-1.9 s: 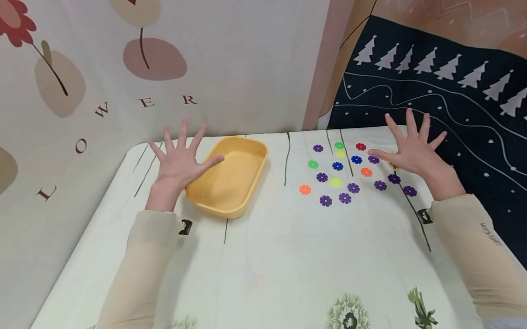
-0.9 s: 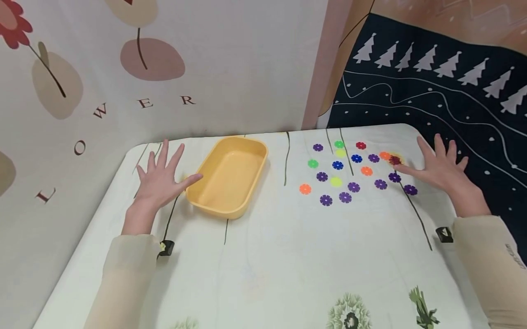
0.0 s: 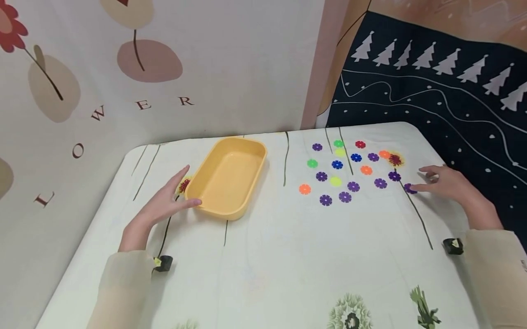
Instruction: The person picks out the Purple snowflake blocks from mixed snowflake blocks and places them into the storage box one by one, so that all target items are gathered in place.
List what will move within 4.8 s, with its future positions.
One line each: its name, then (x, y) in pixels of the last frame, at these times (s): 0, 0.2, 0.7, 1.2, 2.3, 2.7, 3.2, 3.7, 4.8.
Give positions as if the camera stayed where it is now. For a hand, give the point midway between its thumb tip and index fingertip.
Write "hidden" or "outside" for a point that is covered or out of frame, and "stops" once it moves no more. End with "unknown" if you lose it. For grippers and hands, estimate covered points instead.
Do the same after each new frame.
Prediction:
purple snowflake block: (409, 188) (409, 188) (410, 188) (411, 188) (397, 167) (385, 160) (366, 150) (344, 145) (285, 143)
right hand: (412, 179) (412, 184) (408, 187) (408, 186) (395, 164) (384, 156) (364, 148) (343, 141) (282, 139)

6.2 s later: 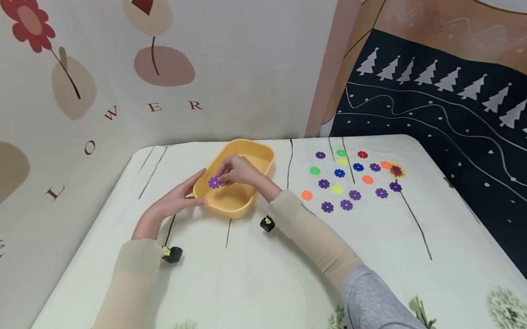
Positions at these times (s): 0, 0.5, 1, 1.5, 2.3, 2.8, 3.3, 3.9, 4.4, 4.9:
purple snowflake block: (214, 183) (213, 194) stops
right hand: (210, 179) (208, 190) (208, 189) (213, 179) (245, 168) (279, 163) (302, 171) (311, 186) (315, 199) (319, 206)

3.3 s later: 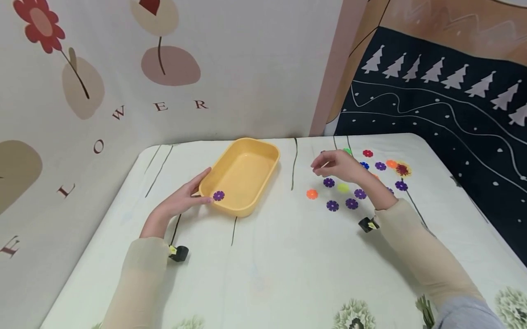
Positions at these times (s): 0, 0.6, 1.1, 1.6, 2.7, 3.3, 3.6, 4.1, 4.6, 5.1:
purple snowflake block: (333, 206) (333, 206) (333, 206) (332, 205) (315, 185) (293, 170) (284, 166) (263, 165) (242, 169) (228, 177)
right hand: (307, 169) (316, 184) (320, 197) (324, 204) (308, 180) (287, 167) (276, 162) (256, 162) (235, 165) (222, 174)

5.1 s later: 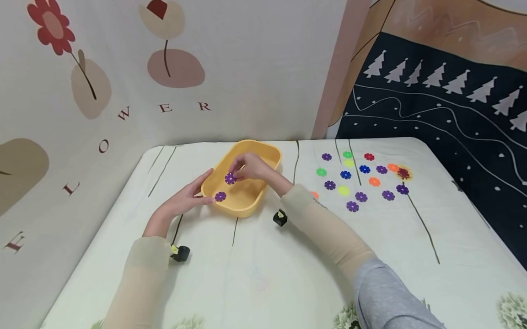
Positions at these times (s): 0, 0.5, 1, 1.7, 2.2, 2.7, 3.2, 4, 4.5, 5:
purple snowflake block: (231, 178) (230, 187) stops
right hand: (225, 174) (223, 182) (223, 179) (235, 157) (255, 144) (278, 137) (300, 134) (321, 143) (323, 152) (323, 154)

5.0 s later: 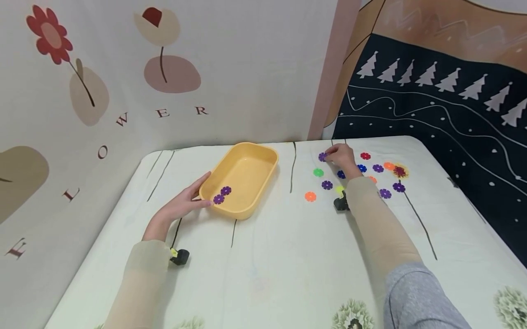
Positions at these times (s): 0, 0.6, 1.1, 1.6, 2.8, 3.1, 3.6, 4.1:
purple snowflake block: (323, 156) (319, 153) (312, 147) (301, 145) (254, 149) (241, 158) (230, 176) (230, 182)
right hand: (319, 155) (317, 149) (310, 143) (299, 141) (250, 147) (238, 155) (225, 173) (227, 178)

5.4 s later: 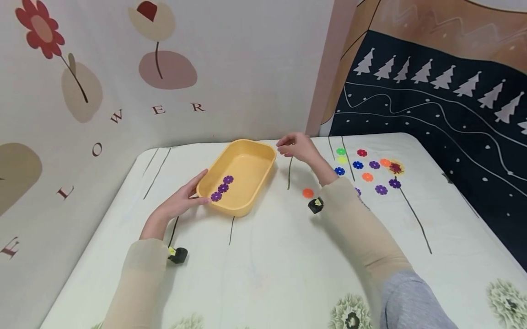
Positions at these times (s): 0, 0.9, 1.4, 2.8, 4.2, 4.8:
purple snowflake block: (324, 181) (324, 181) (324, 182) (307, 166) (241, 156) (234, 165)
right hand: (270, 147) (311, 163) (317, 177) (303, 161) (238, 153) (229, 162)

